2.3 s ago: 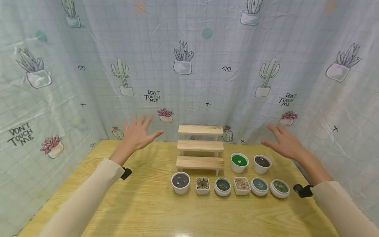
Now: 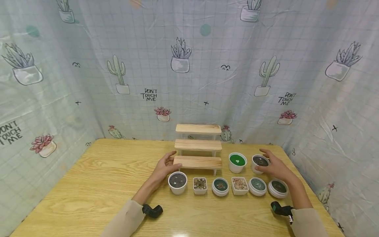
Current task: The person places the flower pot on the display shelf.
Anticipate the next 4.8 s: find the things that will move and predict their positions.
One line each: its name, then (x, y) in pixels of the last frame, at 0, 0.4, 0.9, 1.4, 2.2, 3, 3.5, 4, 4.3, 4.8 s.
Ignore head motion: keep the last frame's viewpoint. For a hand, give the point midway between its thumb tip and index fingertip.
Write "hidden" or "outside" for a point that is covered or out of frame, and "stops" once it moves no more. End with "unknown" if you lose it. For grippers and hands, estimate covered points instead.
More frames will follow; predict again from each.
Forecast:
tall white pot with dark soil: (259, 164) (259, 164) (260, 164) (262, 160) (260, 154) (251, 152) (244, 149) (235, 144) (233, 141) (226, 137)
right hand: (256, 159) (255, 159) (256, 161) (257, 157) (256, 151) (248, 150) (240, 147) (232, 142) (229, 139) (223, 135)

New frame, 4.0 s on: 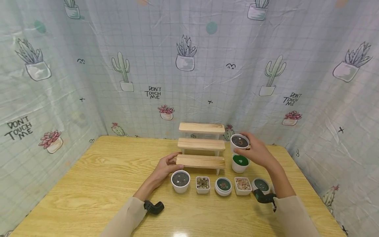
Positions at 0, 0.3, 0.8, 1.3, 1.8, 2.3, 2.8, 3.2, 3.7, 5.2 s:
tall white pot with dark soil: (239, 144) (237, 141) (230, 137) (225, 132) (220, 128) (211, 124) (205, 120) (199, 119) (194, 119) (191, 120)
right hand: (236, 142) (233, 139) (227, 135) (221, 130) (216, 126) (209, 123) (203, 119) (197, 117) (192, 117) (191, 119)

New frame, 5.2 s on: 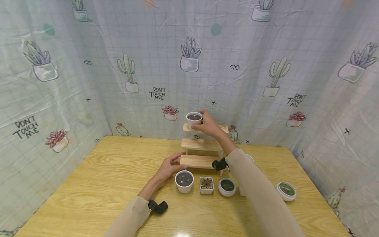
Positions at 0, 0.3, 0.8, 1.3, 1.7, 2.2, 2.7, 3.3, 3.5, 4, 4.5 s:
right hand: (194, 119) (201, 119) (217, 125) (236, 138) (243, 147) (246, 149) (247, 154) (245, 158) (244, 159) (244, 162) (244, 163)

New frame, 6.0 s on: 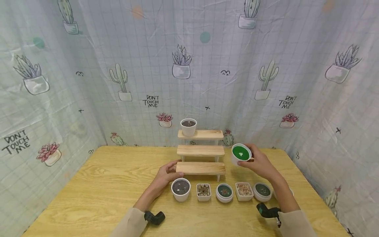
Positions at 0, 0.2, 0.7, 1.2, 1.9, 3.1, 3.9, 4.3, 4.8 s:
tall white pot with bright green filling: (241, 154) (241, 153) (240, 148) (234, 141) (227, 132) (216, 123) (214, 125) stops
right hand: (240, 154) (239, 153) (238, 148) (232, 141) (226, 132) (216, 121) (213, 123) stops

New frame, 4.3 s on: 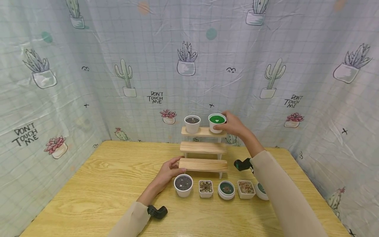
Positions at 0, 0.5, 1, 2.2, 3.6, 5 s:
right hand: (217, 121) (216, 123) (215, 123) (215, 123) (242, 145) (271, 177)

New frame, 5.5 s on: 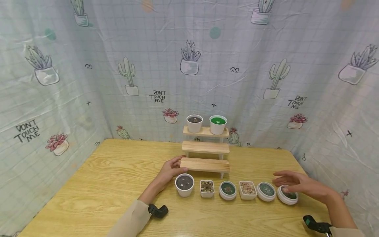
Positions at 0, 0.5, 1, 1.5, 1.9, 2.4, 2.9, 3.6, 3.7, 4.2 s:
shallow round white pot with mossy green filling: (287, 195) (287, 195) (288, 194) (289, 192) (289, 191) (287, 186) (285, 182) (282, 175) (282, 174) (279, 173)
right hand: (279, 182) (284, 188) (284, 193) (285, 192) (286, 189) (284, 182) (282, 178) (279, 172) (279, 171) (276, 169)

